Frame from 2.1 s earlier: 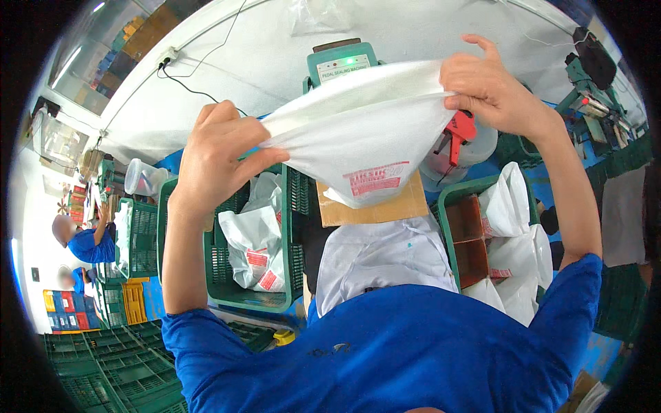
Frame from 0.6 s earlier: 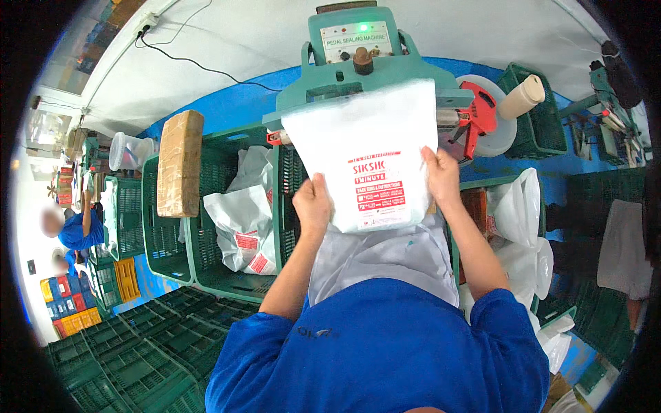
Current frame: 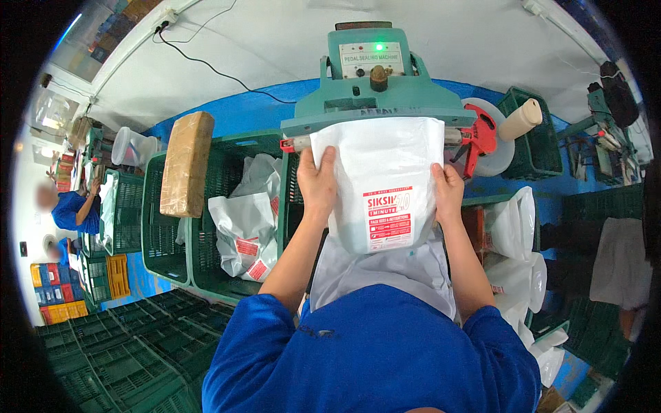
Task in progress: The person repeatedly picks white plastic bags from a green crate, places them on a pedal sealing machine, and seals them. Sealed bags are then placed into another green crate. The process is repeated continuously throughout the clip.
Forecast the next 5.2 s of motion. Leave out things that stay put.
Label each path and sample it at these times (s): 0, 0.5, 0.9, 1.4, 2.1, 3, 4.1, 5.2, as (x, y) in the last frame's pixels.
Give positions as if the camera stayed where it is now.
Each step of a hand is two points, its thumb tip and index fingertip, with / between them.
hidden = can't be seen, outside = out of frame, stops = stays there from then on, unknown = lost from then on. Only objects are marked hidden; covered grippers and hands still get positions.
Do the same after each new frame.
white plastic bag with red print: (380, 184) (383, 192) (381, 186) (382, 192) (363, 159) (382, 148) (376, 159) (383, 140)
red label gun: (479, 136) (479, 136) (479, 136) (479, 136) (479, 136) (485, 145) (419, 230) (480, 135)
left hand: (328, 150)/(329, 151) (325, 169)/(326, 175) (320, 153)/(323, 160) (317, 166)/(325, 173) (330, 132)/(320, 130) (482, 185)/(475, 162) (385, 268)/(388, 235) (350, 200)/(336, 199)
right hand: (433, 167)/(430, 178) (443, 163)/(435, 168) (436, 148)/(431, 155) (444, 165)/(435, 168) (405, 144)/(405, 126) (405, 160)/(387, 130) (426, 132)/(388, 126) (397, 153)/(389, 130)

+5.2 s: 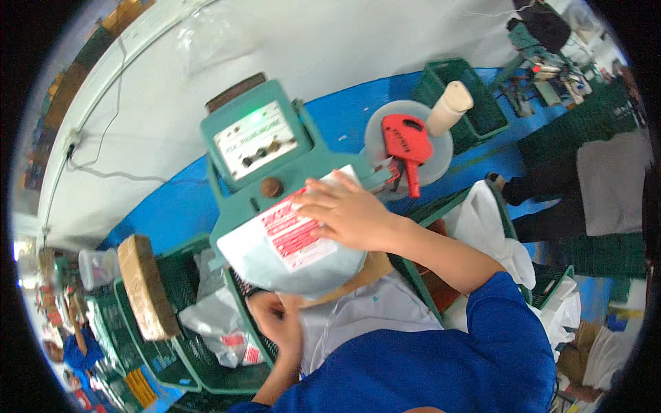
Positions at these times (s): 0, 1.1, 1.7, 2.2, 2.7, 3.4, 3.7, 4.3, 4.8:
white plastic bag with red print: (292, 240) (312, 239) (318, 224) (300, 229) (240, 255) (210, 299) stops
white plastic bag with red print: hidden hidden hidden hidden (485, 341) (485, 341) (476, 329) (476, 338) (472, 342)
left hand: (293, 294)/(279, 300) (250, 294)/(248, 293) (286, 238)/(264, 216) (243, 245)/(239, 241) (202, 311)/(198, 297) (333, 279)/(338, 274) (459, 331)/(469, 326) (451, 326)/(454, 325) (445, 329)/(444, 324)
right hand: (318, 232)/(301, 209) (355, 223)/(355, 223) (354, 221)/(353, 217) (351, 229)/(351, 225) (285, 290)/(285, 278) (499, 298)/(496, 295) (470, 354)/(472, 339) (493, 345)/(492, 344) (481, 349)/(482, 349)

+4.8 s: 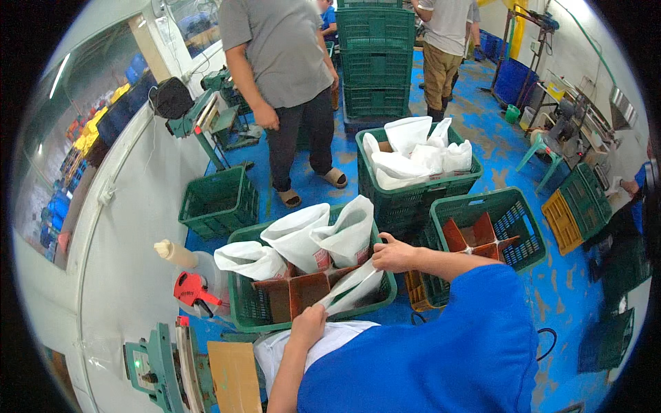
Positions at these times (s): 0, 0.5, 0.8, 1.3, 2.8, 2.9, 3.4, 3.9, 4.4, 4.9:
white plastic bag with red print: (353, 289) (350, 286) (346, 287) (209, 318) (173, 402) (171, 399) (240, 386) (233, 383) (226, 382) (226, 385)
left hand: (327, 316)/(321, 315) (328, 317)/(323, 315) (314, 317)/(309, 316) (140, 391)/(125, 376) outside outside (250, 407)/(252, 408) outside/(233, 410) (207, 411)/(212, 406) outside/(229, 411)
right hand: (383, 270)/(384, 269) (383, 272)/(383, 268) (378, 264)/(377, 260) (194, 288)/(201, 246) (172, 360)/(177, 361) (173, 355)/(180, 352) (237, 354)/(250, 351) (213, 338)/(224, 343) (196, 335)/(204, 341) (214, 337)/(222, 340)

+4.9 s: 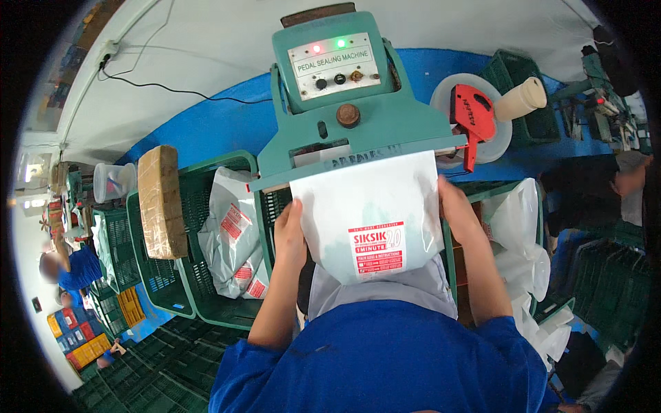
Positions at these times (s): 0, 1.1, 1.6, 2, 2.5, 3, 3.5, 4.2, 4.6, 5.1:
white plastic bag with red print: (370, 217) (345, 178) (356, 181) (340, 164) (354, 175) (353, 185) (367, 175) (380, 192) (377, 205) (368, 201)
red label gun: (472, 119) (473, 117) (433, 277) (378, 220) (468, 207) (470, 112) (475, 114) stops
left hand: (302, 203)/(309, 201) (488, 161)/(474, 137) (400, 310)/(403, 274) (339, 249)/(333, 227) (444, 245)/(447, 216) (495, 169)/(490, 153) (342, 216)/(318, 206) (332, 203)/(329, 202) (325, 214)/(326, 209) (302, 214)/(298, 214)
right hand: (435, 183)/(425, 186) (396, 180)/(371, 149) (399, 161)/(373, 140) (401, 154)/(374, 138) (406, 160)/(377, 141) (412, 181)/(382, 152) (404, 171)/(393, 141) (445, 174)/(442, 167) (428, 186)/(424, 190) (421, 177)/(418, 182)

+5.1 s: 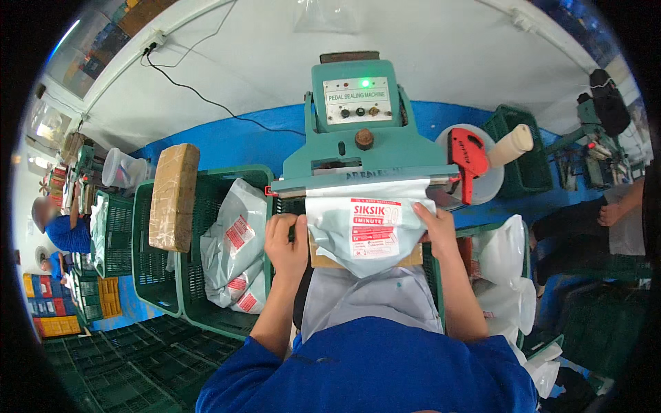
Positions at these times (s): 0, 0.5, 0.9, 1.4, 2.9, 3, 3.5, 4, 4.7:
white plastic bag with red print: (369, 227) (374, 197) (381, 190) (383, 207) (233, 271) stops
white plastic bag with red print: (501, 251) (501, 251) (501, 251) (501, 251) (505, 250) (502, 256) (577, 254) (431, 250) (353, 224)
left hand: (313, 220)/(309, 220) (409, 201)/(396, 172) (320, 180)/(307, 173) (324, 234)/(313, 208) (481, 236)/(481, 232) (483, 234)/(483, 231) (549, 219)/(549, 209) (302, 208)/(245, 185) (275, 211)/(248, 196)
right hand: (417, 205)/(415, 211) (425, 202)/(424, 197) (424, 194)/(424, 190) (432, 211)/(426, 201) (507, 277)/(512, 269) (513, 279)/(518, 275) (611, 279)/(613, 273) (523, 170)/(536, 166) (461, 165)/(459, 150)

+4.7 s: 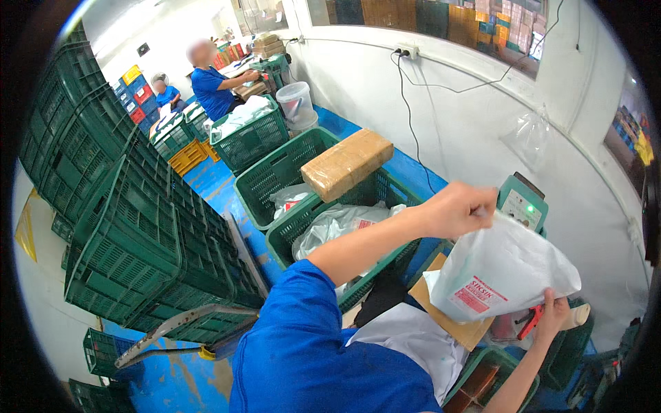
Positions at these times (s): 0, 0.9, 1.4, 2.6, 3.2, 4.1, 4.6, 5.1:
white plastic bag with red print: (496, 271) (496, 261) (453, 289) (455, 299) (458, 305) (465, 292) (463, 296) (497, 266)
left hand: (485, 227)/(481, 209) (460, 250)/(453, 256) (428, 275)/(421, 283) (510, 276)/(518, 246) (442, 266)/(437, 268) (452, 240)/(449, 247) (439, 251)/(439, 258) (454, 231)/(453, 222)
right hand: (550, 289)/(553, 282) (529, 292)/(523, 295) (472, 305)/(467, 307) (493, 311)/(485, 314) (498, 316)/(487, 323) (509, 297)/(502, 299) (500, 312)/(490, 311) (510, 280)/(513, 274)

